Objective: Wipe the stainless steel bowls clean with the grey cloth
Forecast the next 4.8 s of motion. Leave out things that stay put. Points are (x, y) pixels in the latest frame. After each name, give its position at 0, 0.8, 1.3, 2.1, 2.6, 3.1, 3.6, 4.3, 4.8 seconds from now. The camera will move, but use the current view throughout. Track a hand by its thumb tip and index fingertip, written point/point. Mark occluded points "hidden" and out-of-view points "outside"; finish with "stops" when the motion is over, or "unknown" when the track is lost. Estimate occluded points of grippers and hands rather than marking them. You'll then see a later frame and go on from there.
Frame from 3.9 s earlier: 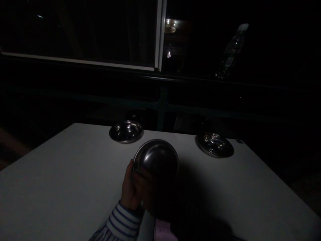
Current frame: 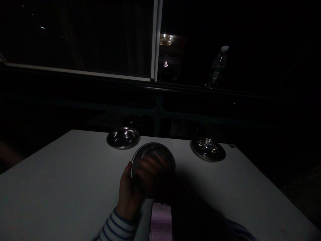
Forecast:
stainless steel bowl: (153, 169) (163, 161) (165, 162) (169, 161) stops
grey cloth: (156, 158) (190, 164) (197, 165) (189, 161) (193, 157) (195, 158) (191, 153) (197, 155) (211, 162)
left hand: (137, 164)/(143, 160) (157, 156)/(157, 173) (176, 179)/(175, 176) (191, 159)/(192, 161) (189, 156)/(185, 150) (185, 145)/(182, 147) (186, 146)/(186, 148) (191, 148)/(190, 147) (198, 162)/(195, 149)
right hand: (141, 180)/(135, 169) (198, 160)/(191, 156) (204, 163)/(198, 159) (192, 166)/(188, 154) (198, 151)/(192, 144) (207, 147)/(201, 147) (204, 153)/(202, 143) (206, 151)/(201, 152) (231, 141)/(226, 143)

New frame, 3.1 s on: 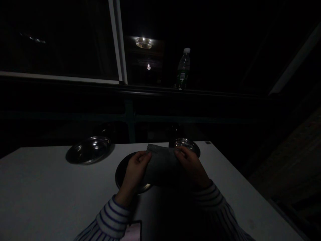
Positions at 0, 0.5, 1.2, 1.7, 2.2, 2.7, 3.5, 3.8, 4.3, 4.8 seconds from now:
grey cloth: (163, 165) (158, 160) (163, 162) (177, 167) (179, 165) (162, 171) (163, 167) (161, 161) (163, 163) (166, 173)
left hand: (152, 152)/(151, 154) (152, 154)/(153, 156) (157, 155)/(158, 153) (164, 170)/(163, 155) (170, 176)/(172, 165) (160, 159)/(156, 154) (135, 148)/(134, 144) (136, 149)/(131, 143) (139, 156)/(138, 156) (149, 169)/(150, 166)
right hand: (174, 151)/(170, 151) (172, 158)/(170, 147) (171, 157)/(167, 158) (192, 144)/(191, 145) (185, 143)/(184, 141) (163, 168)/(161, 167) (194, 152)/(192, 153) (195, 149)/(194, 150) (192, 150)/(189, 143) (192, 146)/(190, 145)

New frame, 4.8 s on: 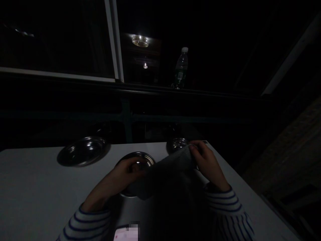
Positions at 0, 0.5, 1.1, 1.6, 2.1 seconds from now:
grey cloth: (165, 174) (171, 174) (159, 172) (153, 181) (157, 181)
left hand: (147, 171)/(148, 167) (170, 193)/(175, 174) (149, 156)/(152, 160) unknown
right hand: (190, 146)/(188, 146) (181, 153)/(173, 146) (177, 172)/(169, 168) (166, 166)/(162, 160) (165, 171)/(163, 175)

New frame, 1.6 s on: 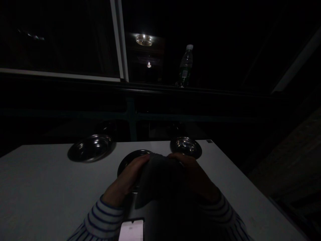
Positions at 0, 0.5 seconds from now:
right hand: (170, 163)/(166, 158) (170, 168)/(167, 171)

